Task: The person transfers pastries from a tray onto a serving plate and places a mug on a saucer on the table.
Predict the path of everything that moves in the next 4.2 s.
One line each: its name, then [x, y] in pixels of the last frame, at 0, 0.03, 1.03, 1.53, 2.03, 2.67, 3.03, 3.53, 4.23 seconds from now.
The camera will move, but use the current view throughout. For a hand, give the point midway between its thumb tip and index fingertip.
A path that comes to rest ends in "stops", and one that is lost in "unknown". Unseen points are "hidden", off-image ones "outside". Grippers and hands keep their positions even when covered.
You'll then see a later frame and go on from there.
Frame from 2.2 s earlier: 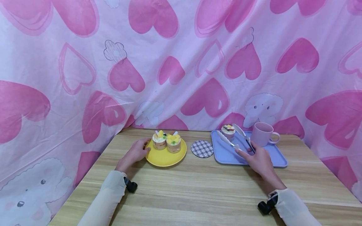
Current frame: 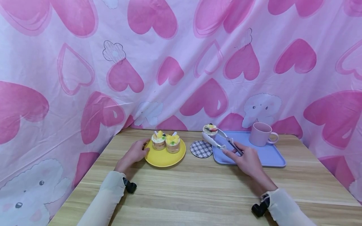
white-tipped metal tongs: [227, 145] [226, 145] [221, 149] [218, 151] [215, 152] [212, 155] [211, 155] [210, 157] [207, 159]
cream pastry with mixed fruit topping: [210, 132] [209, 132] [203, 138] [200, 140] [197, 142] [192, 144] [191, 145] [190, 146] [186, 149]
right hand: [230, 146] [229, 147] [223, 150] [221, 152] [218, 154] [214, 156] [213, 157] [211, 158] [209, 161]

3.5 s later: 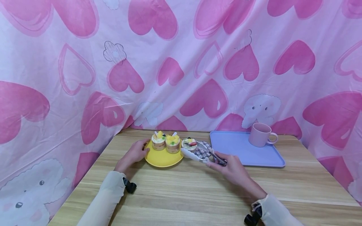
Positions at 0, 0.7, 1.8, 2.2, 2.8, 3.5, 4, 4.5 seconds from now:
white-tipped metal tongs: [209, 157] [206, 159] [201, 163] [195, 164] [190, 164] [183, 162] [183, 163] [189, 166]
cream pastry with mixed fruit topping: [189, 146] [186, 149] [178, 152] [173, 154] [169, 154] [164, 154] [163, 154] [160, 153]
right hand: [211, 158] [209, 161] [201, 164] [196, 166] [190, 165] [183, 165] [184, 170] [189, 169]

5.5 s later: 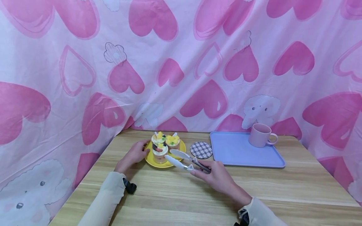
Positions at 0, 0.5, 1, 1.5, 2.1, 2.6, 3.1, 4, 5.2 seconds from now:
white-tipped metal tongs: [193, 165] [196, 161] [200, 161] [212, 165] [228, 163] [237, 162] [248, 162] [268, 164] [276, 171]
right hand: [193, 167] [197, 163] [201, 164] [213, 167] [230, 165] [238, 165] [249, 167] [273, 166] [282, 175]

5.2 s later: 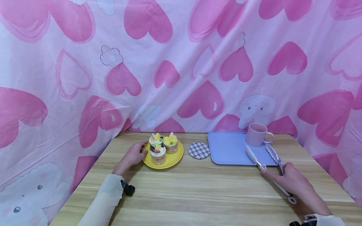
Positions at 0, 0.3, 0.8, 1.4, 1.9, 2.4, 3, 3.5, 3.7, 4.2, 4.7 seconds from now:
left hand: [147, 147] [147, 147] [143, 141] [158, 134] [176, 140] [191, 145] [198, 146] [200, 150] [200, 150] [199, 154] [198, 155]
right hand: [278, 172] [278, 172] [279, 159] [277, 149] [270, 141] [266, 136] [265, 132] [262, 135] [262, 136] [261, 139] [261, 139]

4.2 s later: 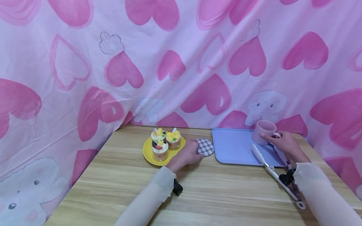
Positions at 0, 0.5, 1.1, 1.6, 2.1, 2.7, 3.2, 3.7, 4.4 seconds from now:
pink mug: [264, 132] [263, 132] [264, 130] [260, 125] [249, 124] [234, 126] [224, 130] [216, 133] [208, 137]
right hand: [269, 138] [270, 139] [271, 137] [267, 133] [256, 132] [241, 133] [231, 138] [223, 141] [216, 144]

